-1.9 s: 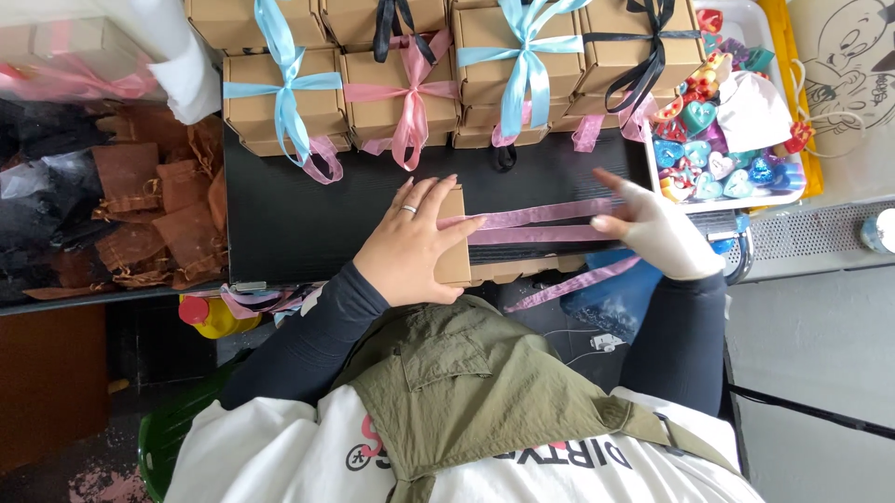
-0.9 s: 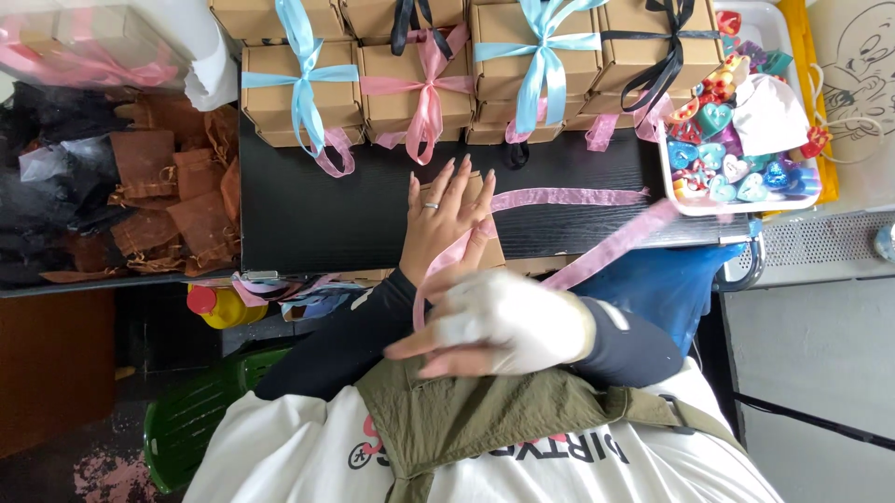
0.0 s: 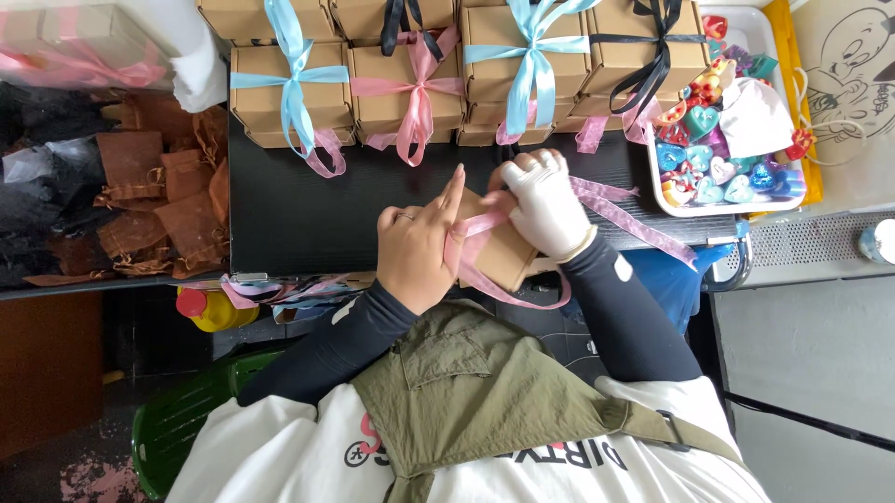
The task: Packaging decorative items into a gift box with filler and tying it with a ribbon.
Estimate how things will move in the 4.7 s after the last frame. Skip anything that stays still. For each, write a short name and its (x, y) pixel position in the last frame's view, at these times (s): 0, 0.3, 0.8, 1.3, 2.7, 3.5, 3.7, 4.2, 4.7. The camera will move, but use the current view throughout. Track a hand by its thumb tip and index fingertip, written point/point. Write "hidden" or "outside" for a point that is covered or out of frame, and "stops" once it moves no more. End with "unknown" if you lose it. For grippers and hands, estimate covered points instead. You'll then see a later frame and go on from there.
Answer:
small brown cardboard gift box: (495, 243) (501, 237) (508, 240) (504, 250) (576, 207) (473, 233) (474, 235) (468, 226) (466, 221)
sheer pink ribbon: (482, 226) (493, 234) (497, 240) (501, 253) (547, 225) (473, 246) (476, 245) (466, 222) (466, 222)
left hand: (458, 230)/(458, 167) (463, 230)/(475, 187) (460, 238)/(474, 192) (455, 244)/(466, 200) (467, 294)/(490, 288) (447, 243)/(433, 207) (451, 242)/(430, 203) (446, 228)/(404, 172) (502, 297)/(507, 260)
right hand: (491, 196)/(497, 186) (538, 233)/(541, 217) (529, 262)/(530, 277) (549, 255)/(538, 278) (572, 227)/(551, 225) (520, 247)/(524, 255) (522, 250)/(528, 248) (510, 213)/(532, 234) (512, 200)/(507, 227)

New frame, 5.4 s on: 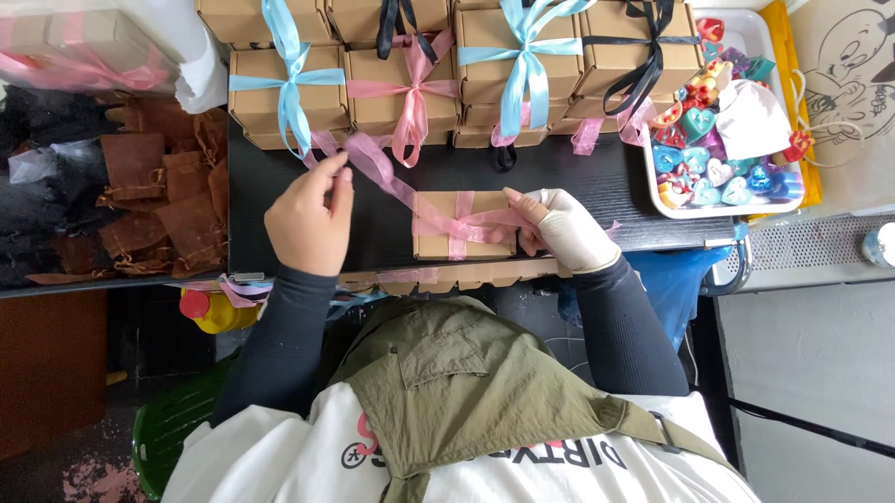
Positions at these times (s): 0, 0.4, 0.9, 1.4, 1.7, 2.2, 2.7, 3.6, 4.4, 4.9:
sheer pink ribbon: (456, 226) (462, 223) (466, 213) (474, 206) (471, 208) (470, 224) (467, 212) (470, 213) (472, 229) (465, 234)
left hand: (348, 172)/(342, 153) (460, 237)/(452, 230) (468, 222)/(451, 215) (464, 208)/(466, 184) (472, 214)/(457, 200) (475, 227)/(471, 187) (468, 216)/(470, 182) (466, 211)/(454, 170) (480, 262)/(472, 168) (446, 238)/(422, 234)
right hand: (510, 193)/(497, 228) (511, 196)/(508, 236) (514, 195)/(516, 217) (508, 218)/(516, 190) (501, 241)/(509, 202) (516, 197)/(530, 182) (470, 258)/(480, 226) (469, 279)/(480, 268) (507, 251)/(512, 249) (485, 232)/(516, 214)

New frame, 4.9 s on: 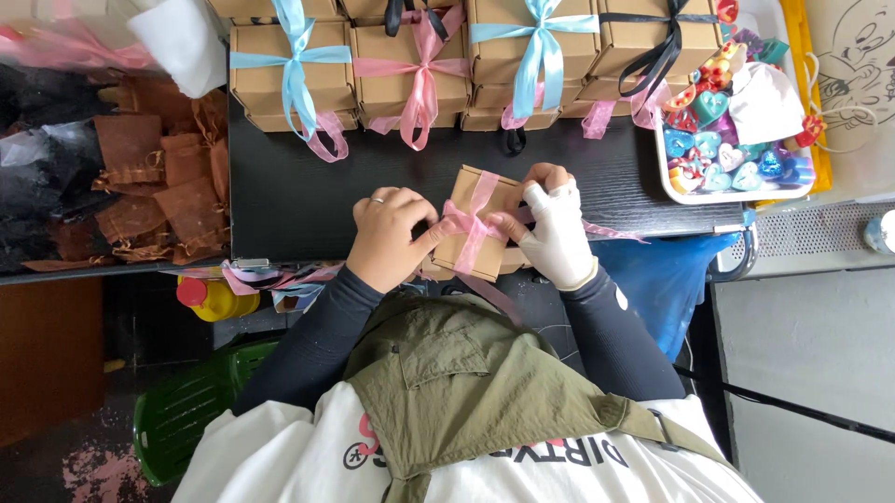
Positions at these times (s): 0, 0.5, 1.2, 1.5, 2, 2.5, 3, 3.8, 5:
sheer pink ribbon: (471, 224) (464, 219) (460, 223) (457, 220) (457, 220) (452, 217) (465, 211) (461, 218) (462, 223)
left hand: (452, 227)/(427, 224) (427, 225)/(404, 234) (422, 237)/(414, 240) (426, 251)/(426, 243) (424, 259)/(423, 267) (441, 245)/(468, 205) (446, 221)/(492, 207) (455, 227)/(428, 220) (450, 238)/(453, 195)
right hand: (491, 221)/(523, 203) (505, 205)/(526, 203) (505, 233)/(480, 223) (505, 231)/(479, 221) (503, 229)/(480, 220) (501, 223)/(481, 216) (502, 226)/(480, 220) (503, 223)/(497, 211) (482, 213)/(465, 213)

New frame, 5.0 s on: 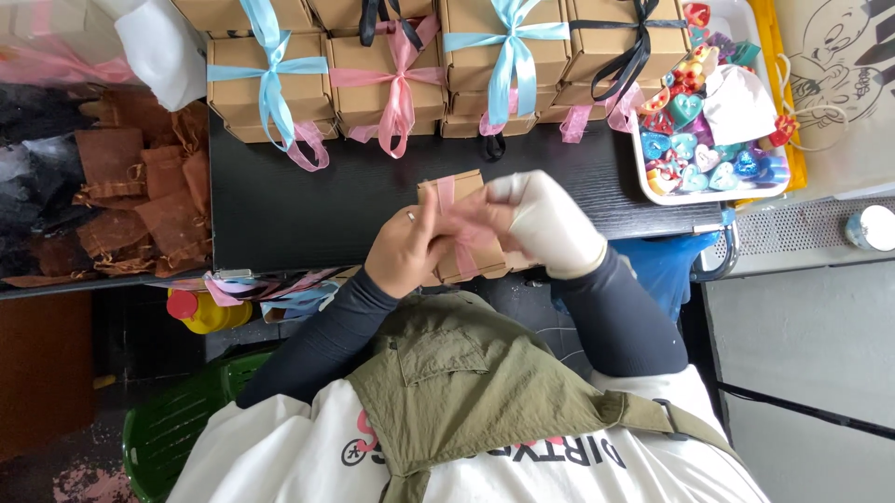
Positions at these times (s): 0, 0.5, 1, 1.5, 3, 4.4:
small brown cardboard gift box: (461, 226) (456, 224) (464, 229) (462, 230) (462, 220) (381, 34)
sheer pink ribbon: (456, 224) (462, 227) (467, 234) (470, 227) (455, 229) (396, 33)
left hand: (445, 239)/(445, 196) (439, 227)/(448, 214) (452, 231)/(461, 224) (462, 228)/(454, 190) (427, 240)/(411, 218) (468, 68)/(364, 6)
right hand: (474, 212)/(459, 213) (473, 265)/(480, 256) (478, 234)/(487, 224) (467, 253)/(471, 226) (514, 198)/(512, 200) (517, 216)/(506, 205)

